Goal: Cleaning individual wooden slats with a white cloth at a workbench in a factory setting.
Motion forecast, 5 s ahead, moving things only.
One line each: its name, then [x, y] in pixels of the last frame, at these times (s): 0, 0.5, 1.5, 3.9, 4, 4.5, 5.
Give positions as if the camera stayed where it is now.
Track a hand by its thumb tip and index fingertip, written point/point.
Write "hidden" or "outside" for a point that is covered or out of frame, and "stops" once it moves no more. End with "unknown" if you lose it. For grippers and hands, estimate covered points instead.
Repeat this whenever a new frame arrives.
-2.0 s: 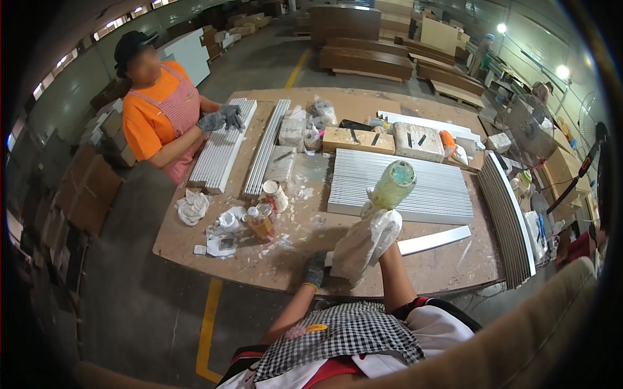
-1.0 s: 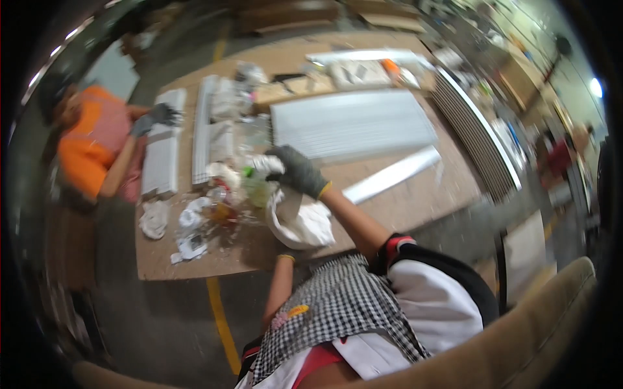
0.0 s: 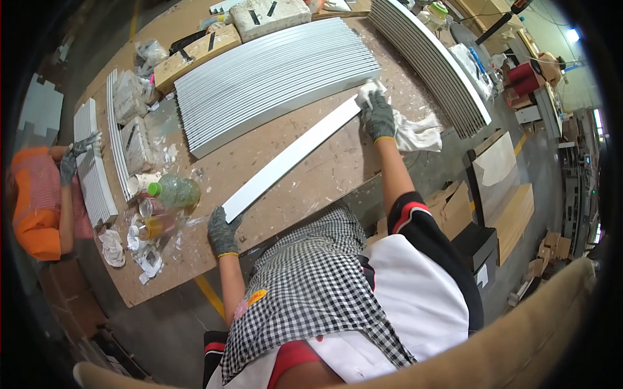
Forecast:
large white cloth: [401, 122] [406, 122] [317, 174] [349, 145] [310, 165] [297, 177] [302, 174]
left hand: [237, 218]/[218, 209] [235, 224]/[216, 216] [230, 209]/[232, 200] [222, 206]/[219, 196] [222, 202]/[220, 192] [231, 194]/[235, 189] [221, 220]/[212, 204]
right hand: [364, 110]/[365, 98] [370, 89]/[373, 82] [280, 227]/[275, 220] [307, 155]/[305, 135] [262, 196]/[252, 178] [246, 223]/[236, 202] [259, 209]/[240, 193]

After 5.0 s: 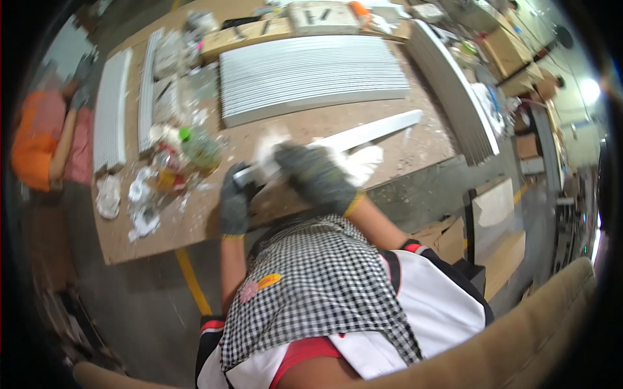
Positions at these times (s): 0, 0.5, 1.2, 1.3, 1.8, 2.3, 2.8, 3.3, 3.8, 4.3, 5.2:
large white cloth: [336, 160] [348, 152] [340, 143] [343, 140] [374, 149] [374, 149] [374, 149] [374, 149] [373, 146] [371, 142] [370, 136]
long white wooden slat: [336, 143] [329, 137] [260, 94] [267, 88] [342, 59] [448, 66] [470, 82] [468, 85] [475, 86] [475, 86] hidden
long white wooden slat: hidden hidden hidden hidden hidden hidden hidden hidden [329, 110] [349, 123] [341, 118]
left hand: [246, 182]/[241, 164] [215, 178]/[199, 163] [186, 76]/[213, 85] [162, 69]/[192, 74] [240, 26]/[265, 31] [287, 107]/[277, 95] [249, 138]/[230, 118] [242, 133]/[217, 122] [241, 135]/[218, 126] [267, 166]/[259, 164] [270, 162]/[263, 152]
right hand: [293, 176]/[280, 154] [368, 129]/[372, 114] [349, 112]/[351, 100] [365, 110]/[370, 97] [397, 111]/[413, 77] [458, 126]/[476, 122] [474, 118]/[488, 114] [473, 124]/[486, 117] [384, 142]/[402, 135] [381, 144]/[395, 134] [384, 140]/[400, 128]

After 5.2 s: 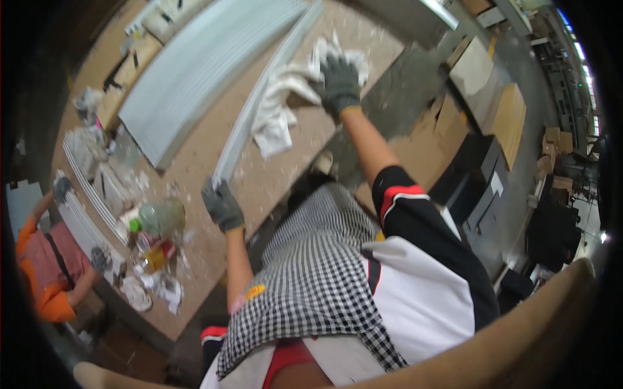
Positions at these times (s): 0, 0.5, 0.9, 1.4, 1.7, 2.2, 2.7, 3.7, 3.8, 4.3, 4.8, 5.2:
large white cloth: [297, 86] [281, 108] [274, 114] [272, 119] [273, 121] [272, 126] [270, 125] [271, 127] [271, 128] [272, 126] [284, 110] [297, 95]
long white wooden slat: [256, 92] [243, 116] [241, 121] [239, 122] [240, 123] [239, 127] [238, 127] [239, 127] [239, 127] [240, 126] [249, 116] [262, 99]

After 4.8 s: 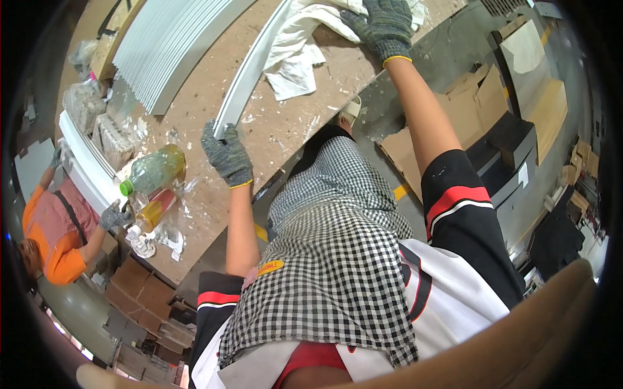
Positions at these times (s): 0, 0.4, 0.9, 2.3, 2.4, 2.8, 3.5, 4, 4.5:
large white cloth: [310, 39] [327, 23] [332, 19] [321, 56] [353, 16] [382, 16] [337, 122] [312, 65] [274, 89]
long white wooden slat: [263, 44] [280, 24] [283, 18] [279, 37] [278, 39] [266, 58] [278, 42] [274, 53] [291, 37]
left hand: [229, 126]/[211, 123] [232, 123]/[210, 120] [233, 122]/[213, 119] [215, 145]/[214, 142] [211, 150]/[212, 146] [237, 147]/[209, 146] [228, 135]/[224, 125] [230, 134]/[218, 126] [220, 128]/[222, 121]
right hand: [349, 16]/outside [351, 13]/outside [349, 14]/outside [298, 41]/[284, 25] outside outside [319, 107]/[301, 104] [267, 106]/[259, 54] [276, 80]/[254, 69]

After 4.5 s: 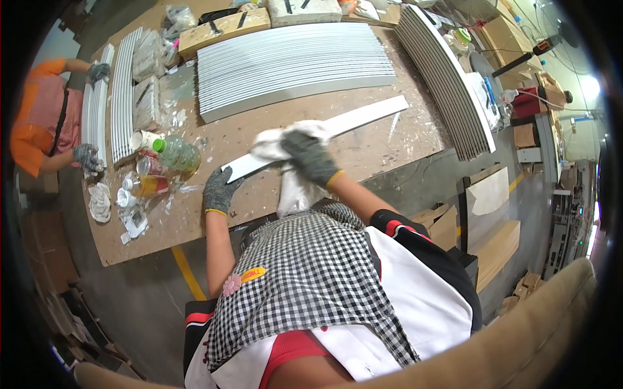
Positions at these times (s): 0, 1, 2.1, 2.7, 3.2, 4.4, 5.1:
clear green-capped plastic bottle: [178, 155] [178, 155] [242, 70] [234, 73] [195, 116] [167, 145] [167, 145]
large white cloth: [290, 160] [217, 177] [257, 145] [252, 149] [245, 162] [405, 160] [390, 136]
left hand: [229, 168]/[231, 165] [238, 182]/[230, 176] [239, 172]/[230, 167] [239, 172]/[229, 167] [239, 174]/[232, 169] [229, 177]/[223, 169] [221, 179]/[216, 171]
right hand: [294, 155]/[285, 140] [162, 159]/[145, 144] [236, 99]/[226, 105] [222, 113]/[212, 122] [214, 97]/[209, 99] [423, 120]/[432, 105] [362, 123]/[363, 106]

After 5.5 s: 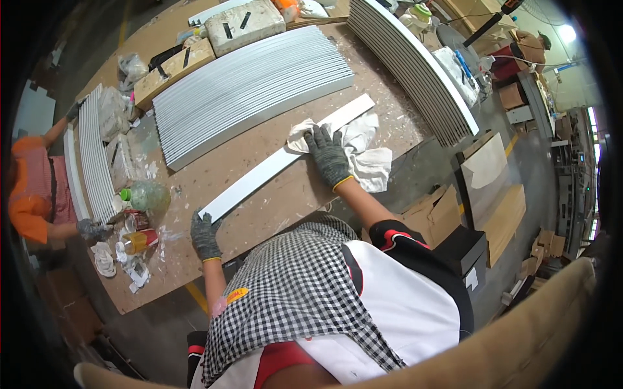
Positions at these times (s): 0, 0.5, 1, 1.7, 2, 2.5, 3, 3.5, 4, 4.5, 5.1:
large white cloth: [355, 148] [356, 146] [355, 149] [355, 143] [301, 175] [256, 189] [330, 162] [305, 167] [303, 168] [314, 157] [314, 157]
long white wooden slat: [287, 155] [287, 154] [287, 154] [283, 157] [281, 157] [284, 160] [272, 164] [181, 217] [178, 187] [355, 49] [434, 53]
left hand: [207, 214]/[203, 207] [205, 213]/[202, 207] [205, 211]/[204, 206] [217, 216]/[204, 206] [231, 210]/[215, 198] [201, 221]/[191, 210] [187, 230]/[171, 215] [129, 246]/[140, 233] [105, 240]/[114, 216] [213, 154]/[184, 140] [190, 172]/[166, 164]
right hand: [318, 148]/[313, 129] [322, 148]/[319, 131] [319, 154]/[315, 135] [337, 118]/[345, 103] [232, 201]/[217, 184] [219, 218]/[199, 204] [350, 107]/[348, 97] [287, 139]/[284, 127] [299, 142]/[304, 99] [399, 107]/[418, 88] [443, 92]/[460, 85]

